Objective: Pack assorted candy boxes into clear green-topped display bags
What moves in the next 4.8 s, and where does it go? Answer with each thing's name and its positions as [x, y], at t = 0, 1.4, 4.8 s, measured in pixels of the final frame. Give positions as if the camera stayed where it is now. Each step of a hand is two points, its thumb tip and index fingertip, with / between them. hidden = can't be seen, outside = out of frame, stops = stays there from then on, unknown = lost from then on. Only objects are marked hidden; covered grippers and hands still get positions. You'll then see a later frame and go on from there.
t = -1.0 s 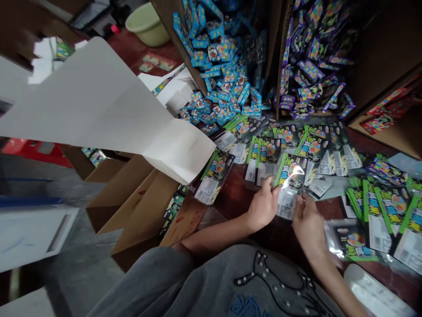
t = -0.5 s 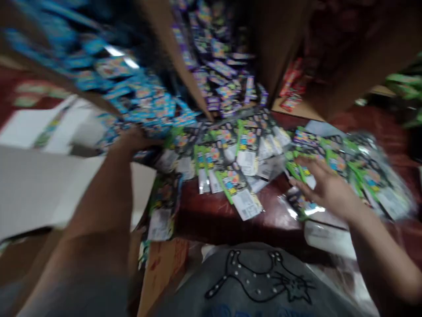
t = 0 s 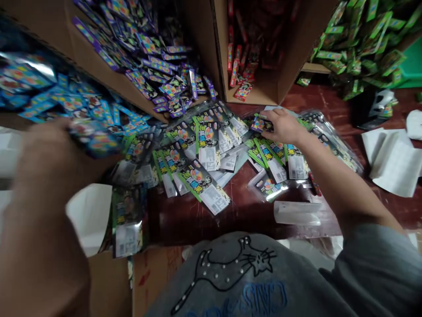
blue candy box: [100, 144] [251, 214] hidden
blue candy box: [86, 132] [251, 168] [251, 168]
purple candy box: [262, 123] [263, 193] hidden
cardboard carton of green candy: [363, 35] hidden outside
left hand: [133, 152]/[125, 155] [253, 226]/[260, 207] unknown
right hand: [259, 135]/[258, 114] [265, 208]/[261, 187] [420, 34]/outside

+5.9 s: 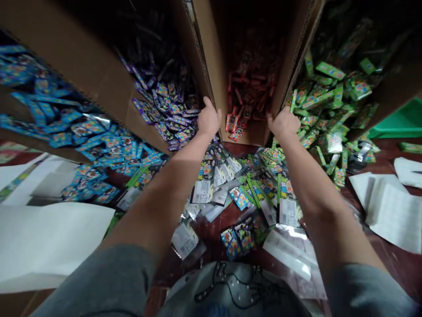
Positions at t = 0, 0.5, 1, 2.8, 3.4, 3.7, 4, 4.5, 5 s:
clear green-topped display bag: [183, 236] [183, 236] [183, 236] [181, 257] [172, 279] [174, 280] [169, 287] [178, 280] [184, 277]
blue candy box: [230, 242] [230, 242] [236, 239] [232, 245] [232, 245] [232, 245] [230, 242] [222, 260] hidden
purple candy box: [245, 236] [245, 236] [245, 236] [245, 236] [246, 238] [244, 238] [239, 247] [232, 262] [225, 262]
red candy box: [316, 226] [316, 226] [316, 226] [265, 259] [252, 253] [245, 255] [232, 263] [229, 272] [227, 272]
cardboard carton of red candy: [249, 75] [249, 94] [240, 163] stops
left hand: [220, 109]/[203, 96] [213, 125]/[199, 108] [241, 263]/[233, 229] [185, 294]/[199, 253] [193, 293]/[199, 253] [200, 293]/[200, 250] [200, 295]/[197, 251] [208, 292]/[206, 249] [213, 291]/[211, 248]
right hand: [267, 114]/[284, 113] [270, 134]/[284, 120] [269, 163]/[277, 149] [257, 265]/[258, 223] [250, 263]/[244, 229] [233, 272]/[235, 226] [219, 272]/[219, 237] [223, 297]/[219, 245] [233, 292]/[225, 247]

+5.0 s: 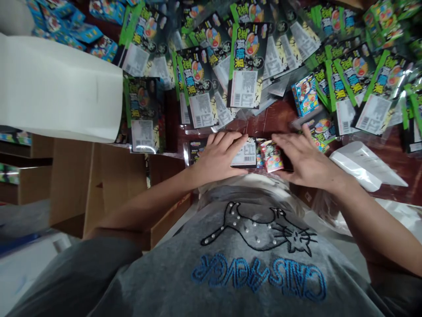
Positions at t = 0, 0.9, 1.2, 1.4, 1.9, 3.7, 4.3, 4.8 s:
clear green-topped display bag: [223, 151] [229, 151] [237, 149] [242, 149] [246, 148] [283, 154] [288, 153] [274, 155]
red candy box: [272, 156] [262, 152] [270, 153] [277, 148] hidden hidden hidden hidden
green candy box: [318, 143] [308, 142] [304, 142] [298, 139] [295, 155] [344, 80] hidden hidden
left hand: [247, 172]/[248, 136] [251, 169]/[254, 135] [257, 170]/[264, 137] [265, 170]/[269, 133] [267, 166]/[273, 132] [290, 136]/[303, 125] [288, 143]/[280, 117] [273, 138]/[273, 124]
right hand: [272, 173]/[271, 134] [279, 175]/[292, 129] [309, 155]/[291, 135] [283, 160]/[295, 121] [288, 153]/[288, 136] [356, 68]/[347, 54] [303, 123]/[289, 121] [289, 142]/[291, 128]

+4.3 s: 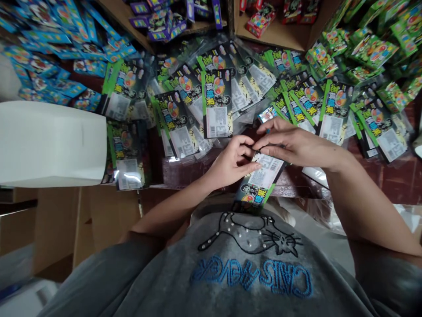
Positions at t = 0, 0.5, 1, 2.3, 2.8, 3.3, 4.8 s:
clear green-topped display bag: [259, 179] [251, 179] [257, 179] [289, 195] [298, 196] [267, 191] [252, 177]
left hand: [259, 168]/[250, 146] [247, 164]/[247, 151] [250, 155]/[249, 142] [312, 178]/[311, 178] [299, 179]/[301, 173] [275, 175]/[272, 164] [246, 168]/[237, 149]
right hand: [265, 154]/[255, 152] [261, 167]/[261, 154] [276, 166]/[276, 159] [350, 176]/[343, 177] [326, 187]/[328, 167] [283, 169]/[292, 138] [270, 166]/[302, 137]

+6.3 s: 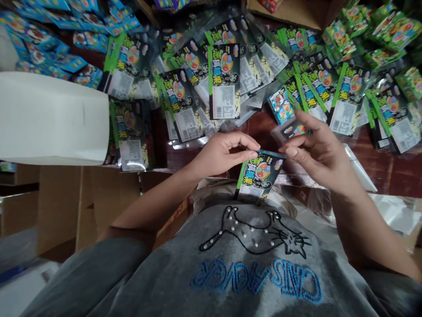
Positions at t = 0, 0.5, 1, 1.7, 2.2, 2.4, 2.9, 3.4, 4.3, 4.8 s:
clear green-topped display bag: [260, 175] [256, 177] [259, 178] [149, 140] [118, 128] stops
clear green-topped display bag: [224, 82] [224, 82] [224, 82] [224, 82] [216, 74] [217, 112] [249, 144] [247, 158] [230, 139] [221, 135]
left hand: [258, 158]/[256, 154] [259, 155]/[267, 155] [262, 154]/[265, 154] [98, 96]/[104, 92] [145, 71]/[159, 87] [225, 94]/[228, 95] [256, 145]/[261, 142] [251, 172]/[244, 160] [228, 128]/[224, 135] [237, 124]/[231, 125]
right hand: [290, 156]/[297, 112] [284, 168]/[297, 119] [270, 157]/[273, 152] [207, 106]/[199, 66] [245, 123]/[220, 108] [230, 176]/[212, 143] [259, 129]/[261, 112] [264, 157]/[263, 169] [244, 120]/[245, 113] [234, 125]/[226, 122]

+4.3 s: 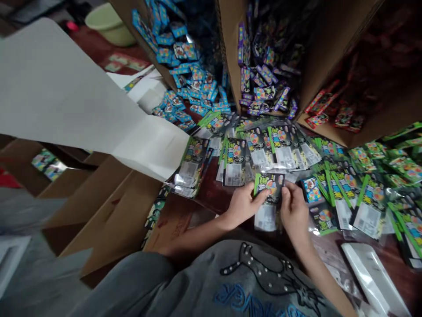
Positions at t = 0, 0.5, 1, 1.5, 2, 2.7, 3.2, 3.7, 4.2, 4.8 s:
clear green-topped display bag: [267, 201] [262, 196] [254, 196] [266, 200] [256, 185] [247, 171] stops
blue candy box: hidden hidden hidden hidden hidden hidden [272, 209] [270, 197] [274, 212] [276, 213]
purple candy box: hidden hidden hidden hidden hidden hidden [296, 213] [302, 221] [292, 228] [295, 229]
left hand: [268, 192]/[261, 194] [277, 193]/[269, 189] [266, 192]/[257, 185] [272, 192]/[267, 188] [256, 194]/[252, 191] [205, 96]/[189, 103] [284, 203]/[287, 202] [284, 203]/[276, 192] [297, 216]/[279, 206] [327, 128]/[322, 113]
right hand: [282, 191]/[282, 184] [275, 193]/[265, 185] [270, 195]/[269, 185] [281, 191]/[276, 198] [263, 200]/[266, 209] [266, 95]/[282, 83] [311, 204]/[302, 228] [309, 236]/[328, 226] [316, 232]/[327, 201] [383, 165]/[402, 149]

